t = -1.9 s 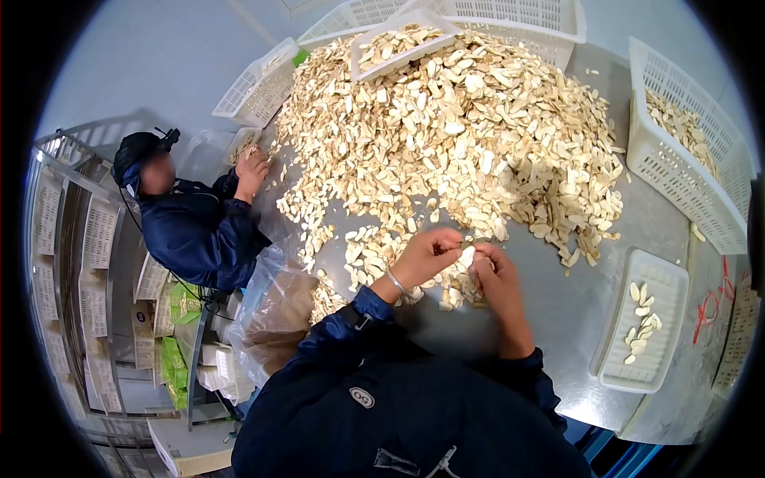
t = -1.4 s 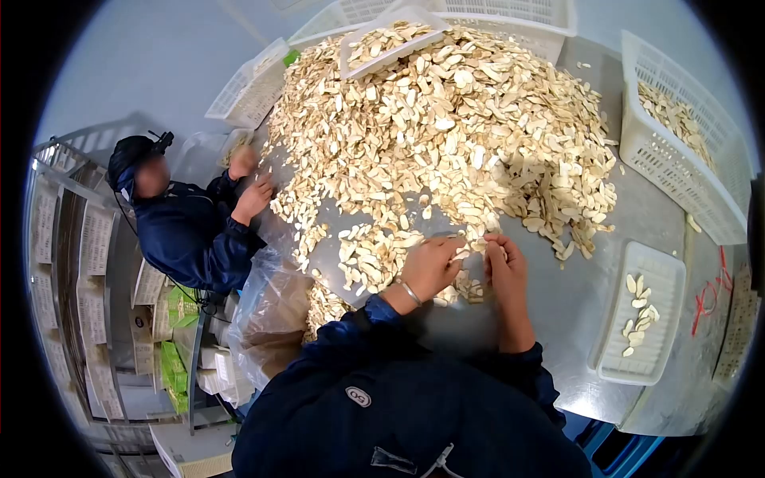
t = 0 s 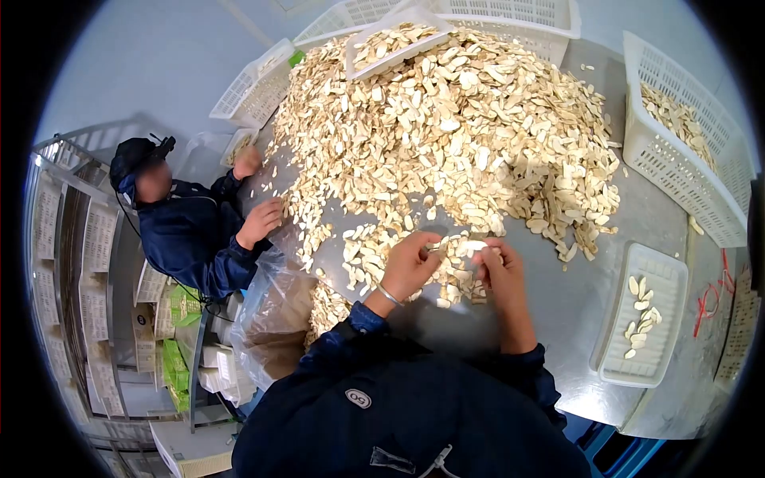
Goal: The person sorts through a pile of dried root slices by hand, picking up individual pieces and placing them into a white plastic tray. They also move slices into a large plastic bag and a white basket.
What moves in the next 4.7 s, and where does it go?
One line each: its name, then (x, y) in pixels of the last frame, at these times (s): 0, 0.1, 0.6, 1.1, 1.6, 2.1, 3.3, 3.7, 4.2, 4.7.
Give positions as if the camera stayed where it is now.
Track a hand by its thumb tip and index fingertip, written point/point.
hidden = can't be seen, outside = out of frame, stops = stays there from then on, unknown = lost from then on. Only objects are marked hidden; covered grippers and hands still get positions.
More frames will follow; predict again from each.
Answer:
handful of dried root slices: (486, 275) (493, 273) (502, 272) (501, 276) (497, 272) (544, 268) hidden (642, 325) stops
long dried root slice: (473, 246) (486, 243) (496, 251) hidden hidden hidden hidden hidden hidden hidden
pale dried root slice: hidden hidden hidden hidden (461, 245) (499, 339) hidden hidden hidden hidden
narrow dried root slice: hidden hidden hidden hidden hidden hidden hidden hidden (478, 241) (481, 260)
left hand: (437, 254)/(438, 244) (445, 254)/(443, 244) (458, 252)/(454, 242) (470, 248)/(463, 228) (458, 247)/(461, 241) (487, 320)/(498, 315) (453, 258)/(453, 245) (490, 235)/(503, 227) (480, 241)/(489, 229) (483, 265)/(493, 242)
right hand: (485, 249)/(481, 244) (496, 245)/(491, 240) (508, 237)/(500, 243) (502, 241)/(498, 237) (499, 240)/(495, 239) (557, 234)/(553, 230) (576, 254)/(572, 246) (615, 266)/(620, 253) (505, 249)/(502, 243) (500, 252)/(497, 248)

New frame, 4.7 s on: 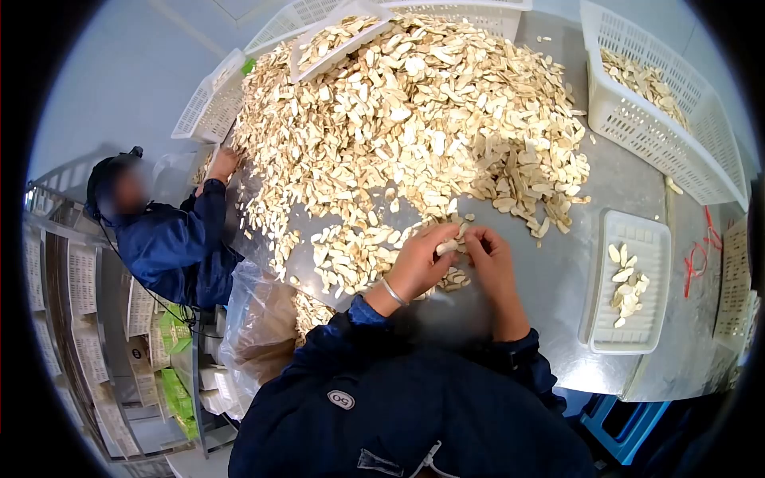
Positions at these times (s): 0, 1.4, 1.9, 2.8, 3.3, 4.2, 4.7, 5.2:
left hand: (451, 253)/(458, 228) (429, 241)/(432, 234) (415, 228)/(415, 218) (400, 234)/(400, 225) (431, 207)/(433, 194) (439, 239)/(442, 234) (436, 236)/(438, 228) (416, 217)/(413, 202)
right hand: (467, 237)/(464, 233) (487, 223)/(480, 224) (482, 227)/(477, 226) (447, 264)/(448, 257) (446, 261)/(449, 259) (456, 245)/(451, 240) (458, 241)/(450, 239) (458, 240)/(456, 240)

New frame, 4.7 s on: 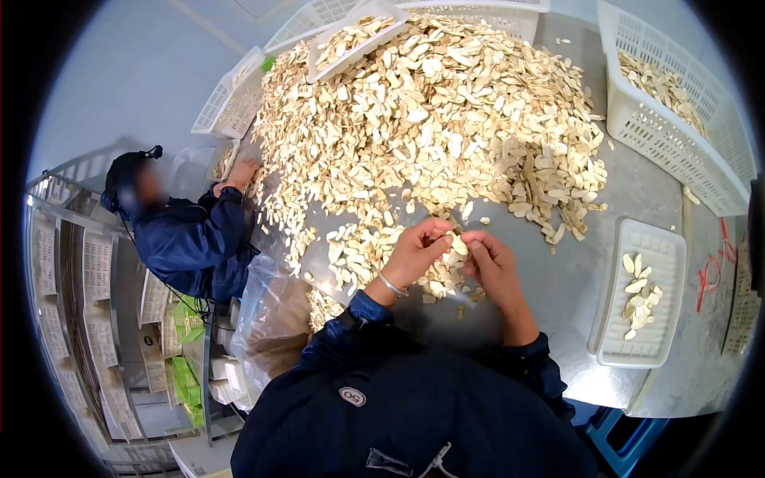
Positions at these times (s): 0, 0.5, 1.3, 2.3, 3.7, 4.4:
left hand: (450, 239)/(452, 231) (431, 219)/(428, 203) (429, 221)/(434, 213) (419, 177)/(418, 165) (465, 207)/(464, 191) (442, 204)/(449, 195)

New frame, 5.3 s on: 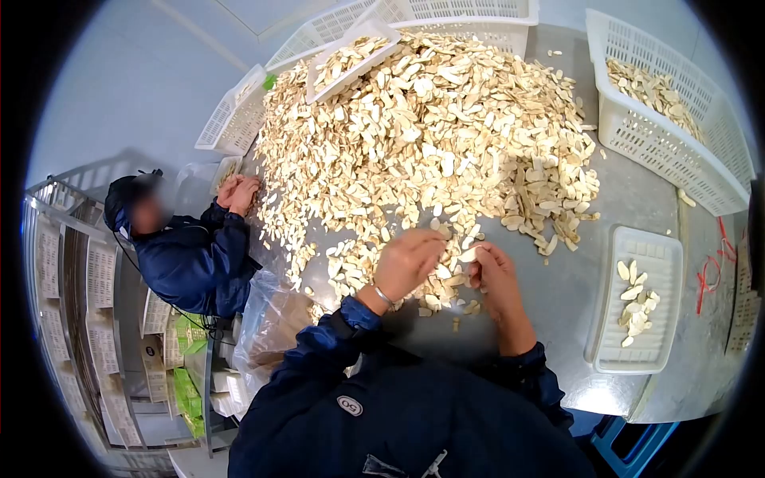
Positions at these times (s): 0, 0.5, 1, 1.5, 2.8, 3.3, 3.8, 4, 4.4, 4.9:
long dried root slice: hidden hidden hidden hidden hidden hidden hidden (429, 209) (448, 234) (461, 246)
left hand: (436, 252)/(440, 246) (432, 240)/(428, 235) (431, 232)/(436, 226) (439, 227)/(438, 222) (459, 232)/(453, 229) (447, 221)/(447, 214) (430, 204)/(427, 194) (430, 216)/(428, 215) (447, 237)/(454, 231) (456, 242)/(466, 246)
right hand: (480, 248)/(470, 251) (487, 246)/(482, 243) (485, 247)/(481, 244) (487, 247)/(482, 244) (501, 241)/(496, 239) (498, 242)/(489, 241) (491, 243)/(475, 246) (484, 246)/(471, 245) (465, 259)/(465, 250) (466, 259)/(473, 251)

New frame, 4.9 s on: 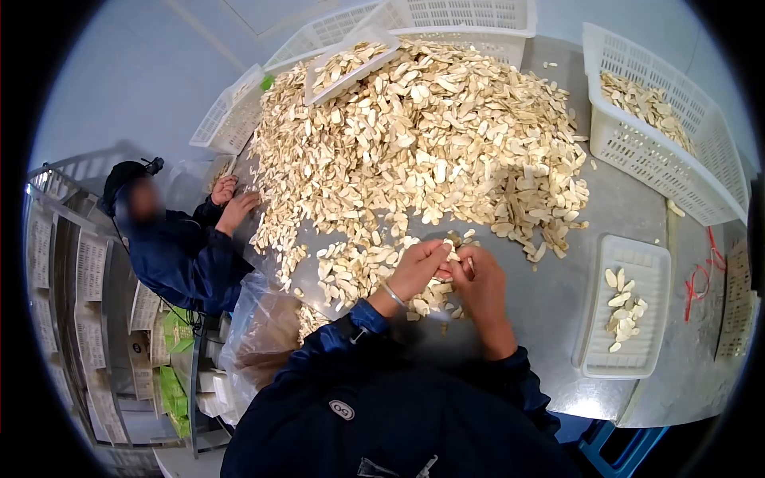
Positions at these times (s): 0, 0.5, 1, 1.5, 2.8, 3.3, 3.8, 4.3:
long dried root slice: (451, 251) (451, 253) (447, 247) (446, 248) (474, 265) (473, 267) hidden hidden
white dried root slice: hidden hidden hidden hidden hidden (439, 216) (456, 255) (453, 256)
left hand: (446, 247)/(456, 251) (444, 245)/(454, 256) (449, 254)/(456, 259) (445, 259)/(448, 240) (437, 217)/(439, 209) (436, 220)/(438, 214) (447, 239)/(451, 236) (440, 250)/(446, 252)
right hand: (455, 263)/(463, 256) (452, 264)/(460, 255) (456, 261)/(459, 251) (464, 255)/(466, 248) (476, 249)/(466, 251) (473, 250)/(463, 252) (464, 254)/(458, 251) (462, 256)/(456, 269)

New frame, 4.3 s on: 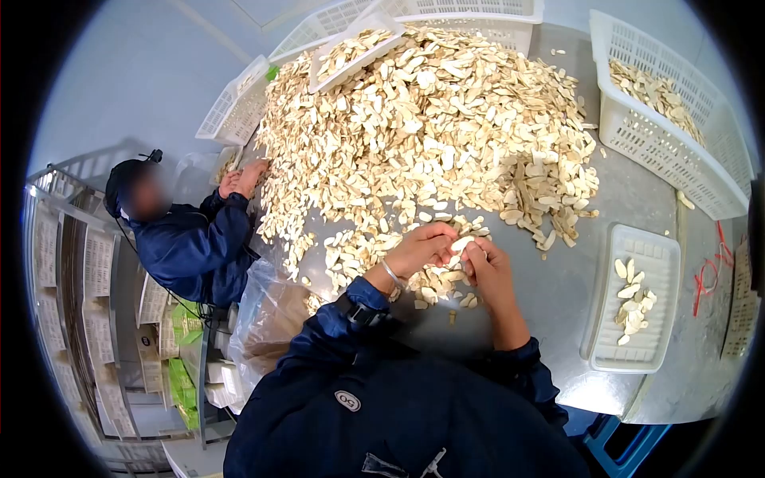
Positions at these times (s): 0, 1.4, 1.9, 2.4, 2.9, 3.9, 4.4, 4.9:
small heap of dried root slices: (400, 263) (386, 257) (350, 262) (304, 267) (290, 301) (319, 315) hidden hidden
left hand: (448, 238)/(455, 240) (470, 364)/(487, 347) (411, 326)/(417, 314) (347, 310)/(348, 302) (311, 327)/(308, 320) (306, 335)/(308, 334) (307, 333)/(306, 328) (339, 295)/(336, 282)
right hand: (470, 243)/(465, 256) (461, 267)/(472, 239) (375, 257)/(369, 235) (310, 270)/(302, 254) (275, 308)/(264, 297) (288, 326)/(283, 320) (273, 361)/(267, 354) (290, 349)/(280, 355)

